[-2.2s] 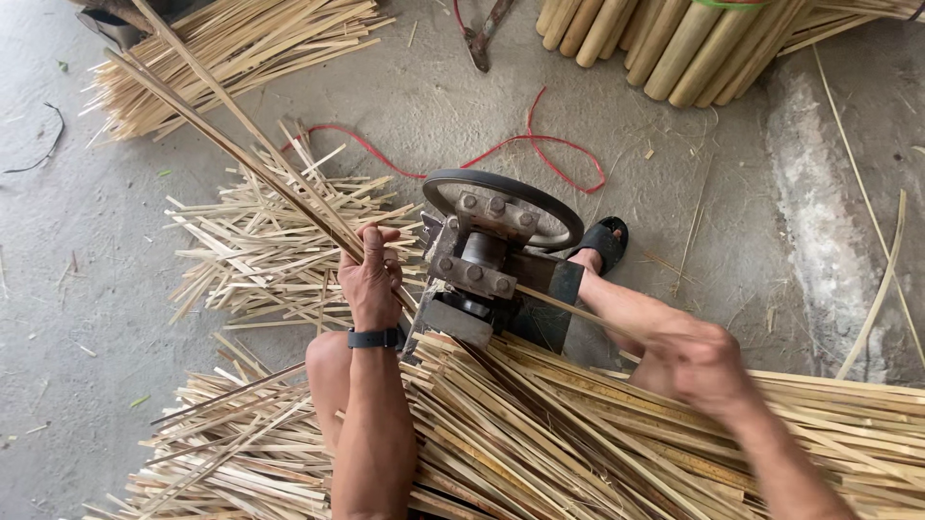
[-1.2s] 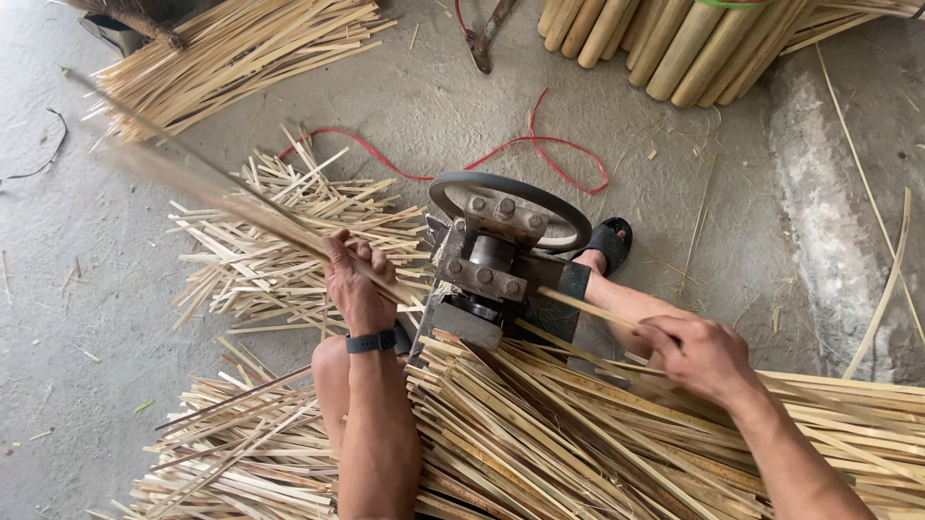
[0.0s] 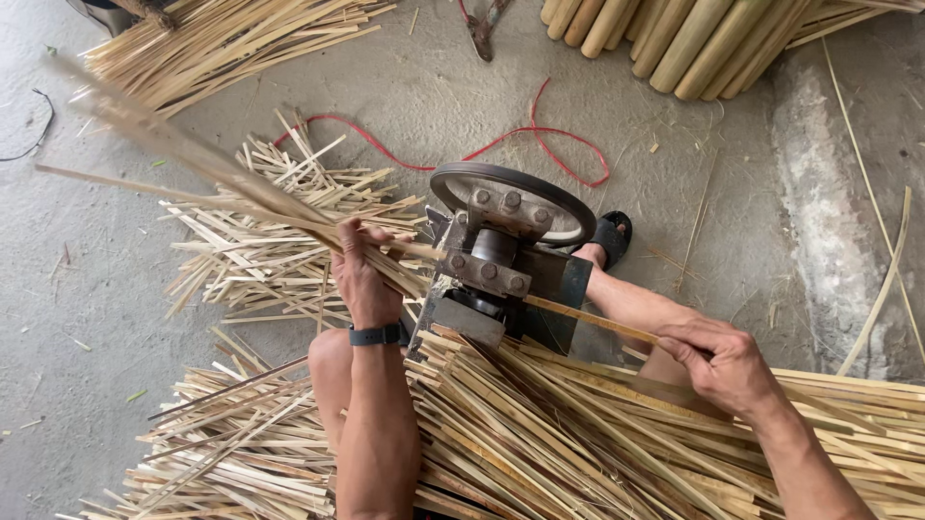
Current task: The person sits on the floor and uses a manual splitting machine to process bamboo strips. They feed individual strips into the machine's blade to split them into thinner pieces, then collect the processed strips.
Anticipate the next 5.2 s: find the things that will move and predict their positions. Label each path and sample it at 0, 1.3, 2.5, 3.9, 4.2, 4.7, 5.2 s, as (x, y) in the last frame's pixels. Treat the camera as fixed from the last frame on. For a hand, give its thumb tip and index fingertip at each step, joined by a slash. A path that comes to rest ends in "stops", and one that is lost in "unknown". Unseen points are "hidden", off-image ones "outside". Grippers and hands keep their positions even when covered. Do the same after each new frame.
bundle of split bamboo strips: (246, 185) (233, 204) (279, 159) (290, 130) (272, 151) (254, 183) (296, 144)
thin bamboo strip: hidden (697, 338) (244, 176) hidden hidden hidden hidden
thin bamboo strip: hidden hidden hidden (366, 216) (264, 197) hidden hidden
thin bamboo strip: hidden hidden hidden hidden hidden (668, 329) (388, 226)
left hand: (340, 231)/(358, 222) (330, 232)/(349, 229) (377, 222)/(389, 225) (375, 213)/(391, 220) (351, 204)/(374, 214) (324, 225)/(342, 224) (375, 218)/(380, 215)
right hand: (661, 345)/(656, 336) (639, 331)/(640, 320) (677, 364)/(678, 358) (622, 373)/(621, 348) (667, 368)/(666, 354) (744, 358)/(742, 356) (646, 370)/(648, 362)

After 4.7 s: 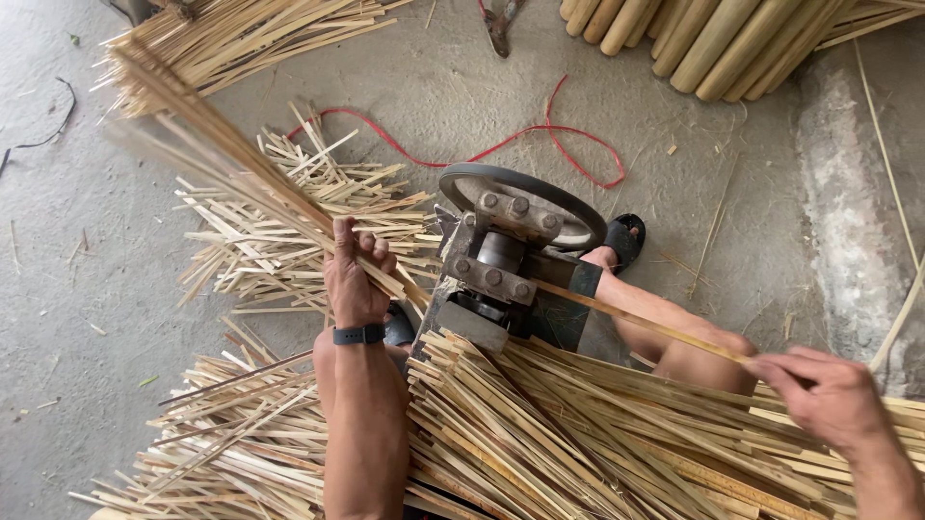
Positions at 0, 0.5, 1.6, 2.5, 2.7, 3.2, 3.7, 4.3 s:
bundle of split bamboo strips: (267, 181) (309, 142) (304, 148) (263, 173) (255, 183) (308, 152) (307, 147) (290, 118)
thin bamboo strip: (679, 337) (398, 226) hidden hidden hidden hidden hidden hidden
thin bamboo strip: hidden hidden (630, 329) (240, 199) hidden hidden hidden hidden
thin bamboo strip: hidden hidden hidden (684, 371) (706, 351) (548, 291) (255, 185) hidden
left hand: (335, 224)/(353, 222) (385, 218)/(391, 214) (400, 227)/(393, 213) (350, 217)/(363, 212) (341, 225)/(357, 218) (395, 224)/(393, 218) (383, 217)/(391, 214) (373, 192)/(383, 202)
right hand: (758, 370)/(755, 367) (655, 379)/(658, 370) (669, 348)/(667, 347) (724, 392)/(723, 382) (757, 392)/(758, 374) (678, 380)/(683, 353) (693, 387)/(692, 378) (657, 345)/(657, 334)

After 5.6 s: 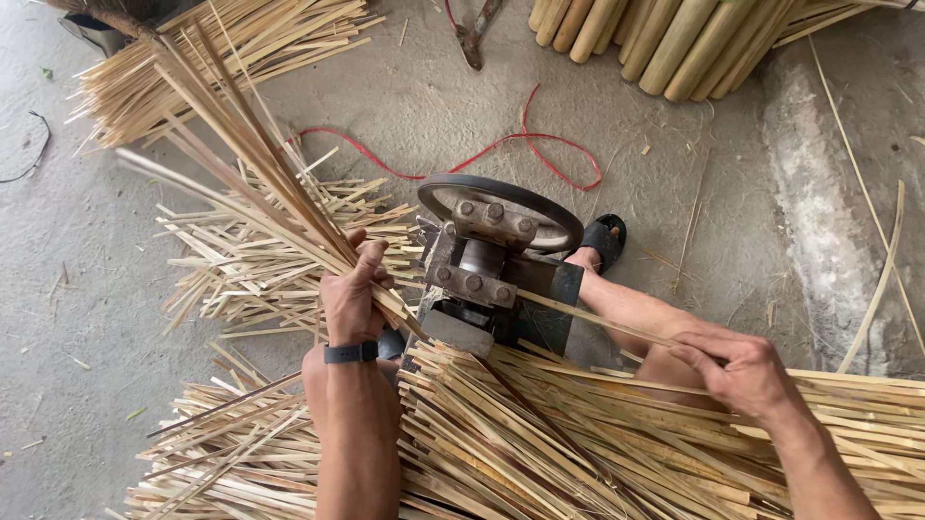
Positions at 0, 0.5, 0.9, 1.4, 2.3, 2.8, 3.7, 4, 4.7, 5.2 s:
bundle of split bamboo strips: (282, 188) (299, 173) (254, 199) (285, 173) (256, 197) (270, 175) (285, 185) (247, 196) (286, 187) (255, 194)
thin bamboo strip: (636, 332) (416, 256) (247, 235) hidden hidden hidden hidden hidden hidden hidden
thin bamboo strip: hidden hidden (669, 340) (593, 319) (235, 216) hidden hidden hidden hidden hidden
thin bamboo strip: hidden hidden hidden hidden (675, 368) (625, 327) (369, 242) hidden hidden hidden
thin bamboo strip: hidden hidden hidden hidden hidden hidden hidden (644, 366) (545, 298) (225, 196)
left hand: (376, 244)/(359, 230) (377, 235)/(377, 225) (316, 237)/(332, 229) (373, 240)/(363, 227) (330, 233)/(342, 230) (366, 240)/(356, 226) (368, 235)/(365, 224) (328, 238)/(336, 229) (378, 245)/(364, 225) (338, 239)/(342, 224)
right hand: (683, 353)/(681, 344) (639, 377)/(646, 361) (708, 358)/(709, 352) (667, 346)/(665, 337) (695, 381)/(697, 366) (689, 345)/(687, 355) (622, 385)/(627, 371) (679, 375)/(676, 360) (638, 352)/(645, 331) (671, 384)/(667, 366)

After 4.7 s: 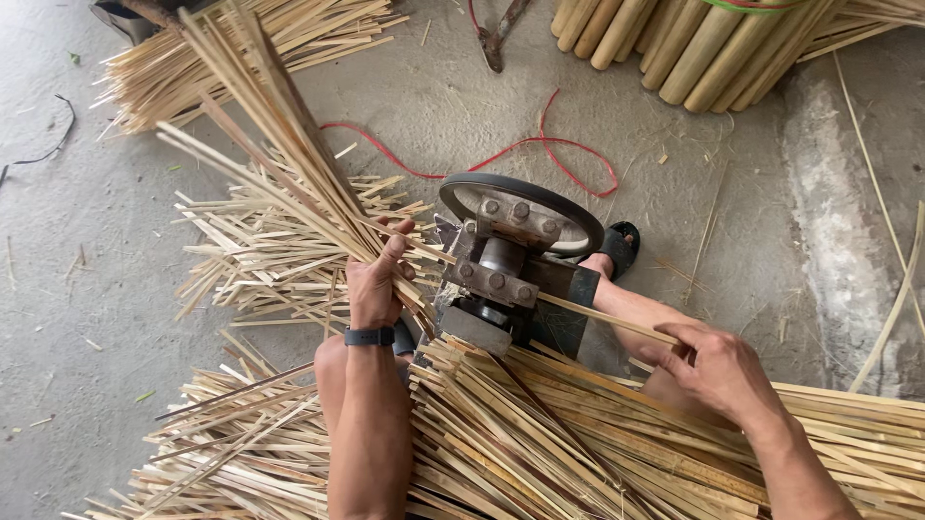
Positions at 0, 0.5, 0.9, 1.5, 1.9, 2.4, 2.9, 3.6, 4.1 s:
bundle of split bamboo strips: (311, 176) (280, 182) (276, 180) (309, 169) (272, 203) (312, 165) (315, 169) (270, 190) (312, 166)
thin bamboo strip: (556, 300) (252, 182) hidden hidden hidden hidden hidden hidden hidden
dark brown bamboo strip: hidden hidden (680, 342) (287, 197) hidden hidden hidden hidden hidden
thin bamboo strip: hidden hidden hidden hidden (656, 384) (619, 325) (278, 191) hidden hidden
thin bamboo strip: hidden hidden hidden hidden hidden hidden hidden (671, 365) (572, 307)
left hand: (397, 238)/(384, 218) (358, 230)/(362, 216) (364, 235)/(358, 221) (393, 229)/(394, 217) (341, 231)/(345, 219) (396, 234)/(382, 214) (396, 230)/(391, 215) (349, 233)/(348, 223) (402, 239)/(390, 225)
right hand: (649, 359)/(656, 338) (680, 392)/(676, 375) (733, 368)/(737, 364) (649, 409)/(647, 398) (665, 394)/(660, 386) (621, 342)/(622, 323) (638, 405)/(640, 398) (716, 383)/(714, 377) (667, 360)/(676, 335)

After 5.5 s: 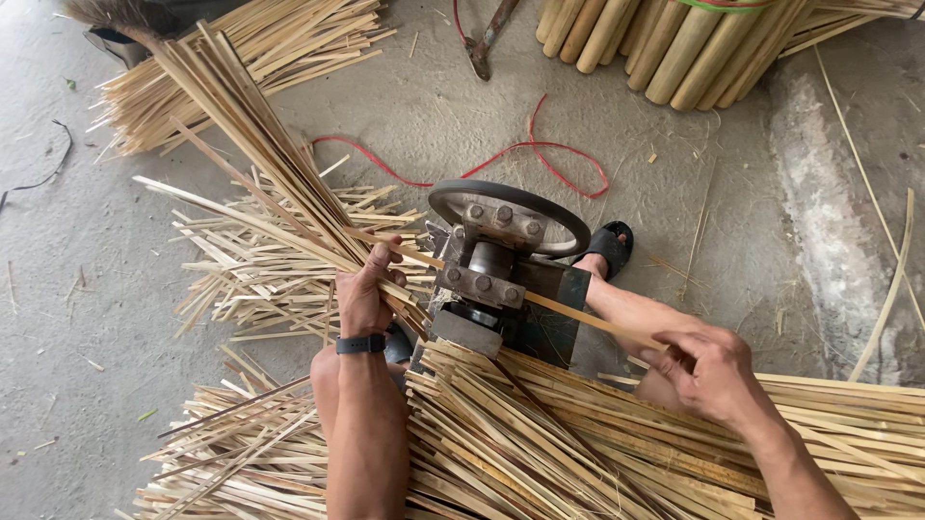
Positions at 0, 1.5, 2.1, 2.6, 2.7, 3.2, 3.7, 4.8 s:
bundle of split bamboo strips: (296, 181) (294, 183) (252, 216) (295, 184) (300, 183) (296, 185) (275, 207) (286, 182)
dark brown bamboo strip: hidden hidden hidden (693, 347) (642, 332) (272, 202) hidden hidden
thin bamboo strip: hidden hidden hidden hidden hidden (648, 373) (665, 338) (250, 198)
left hand: (381, 247)/(371, 229) (373, 239)/(364, 222) (340, 242)/(332, 227) (387, 250)/(366, 227) (393, 251)/(372, 228) (389, 245)/(375, 226) (359, 241)/(347, 226) (375, 242)/(366, 221)
right hand: (641, 364)/(646, 342) (637, 417)/(629, 390) (637, 427)/(641, 415) (684, 355)/(685, 346) (662, 355)/(666, 340) (670, 384)/(673, 377) (725, 359)/(732, 360) (646, 392)/(645, 378)

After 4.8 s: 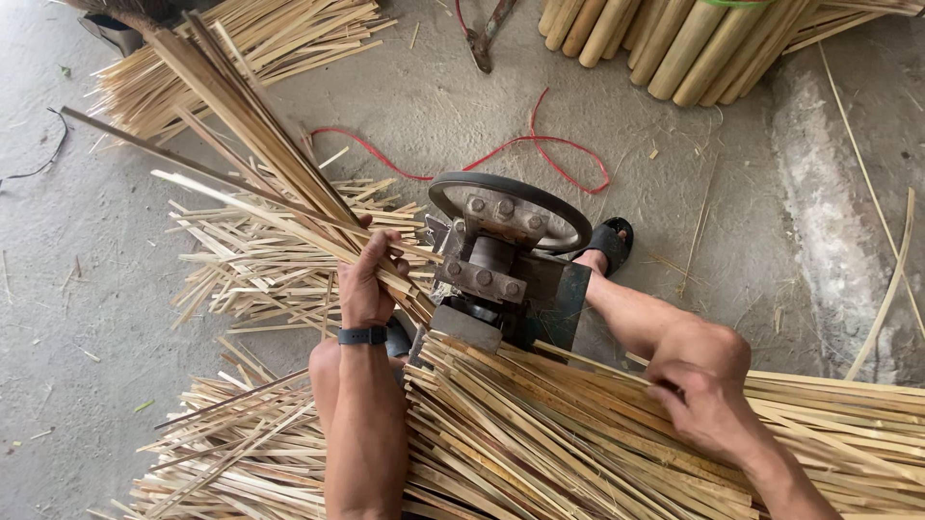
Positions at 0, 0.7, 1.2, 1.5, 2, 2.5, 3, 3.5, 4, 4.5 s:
bundle of split bamboo strips: (289, 173) (303, 174) (285, 190) (279, 197) (299, 182) (287, 203) (290, 176) (259, 209) (316, 170) (291, 174)
thin bamboo strip: (650, 383) (554, 301) (259, 208) hidden hidden hidden hidden hidden hidden hidden
thin bamboo strip: hidden hidden (650, 350) (655, 337) (282, 208) hidden hidden hidden hidden hidden
thin bamboo strip: hidden hidden hidden hidden (641, 375) (678, 334) (396, 242) hidden hidden hidden
thin bamboo strip: hidden hidden hidden hidden hidden hidden hidden (691, 343) (534, 295) (245, 196)
left hand: (377, 236)/(369, 215) (393, 245)/(380, 225) (360, 235)/(360, 222) (357, 241)/(354, 229) (379, 238)/(381, 227) (349, 237)/(348, 220) (378, 240)/(367, 216) (331, 238)/(329, 223) (397, 245)/(397, 232) (368, 235)/(360, 217)
right hand: (646, 392)/(646, 379) (594, 334)/(599, 313) (638, 351)/(641, 335) (592, 326)/(591, 311) (646, 385)/(640, 383) (752, 363)/(750, 353) (617, 408)/(620, 404) (732, 358)/(731, 351) (641, 356)/(651, 338) (620, 414)/(621, 396)

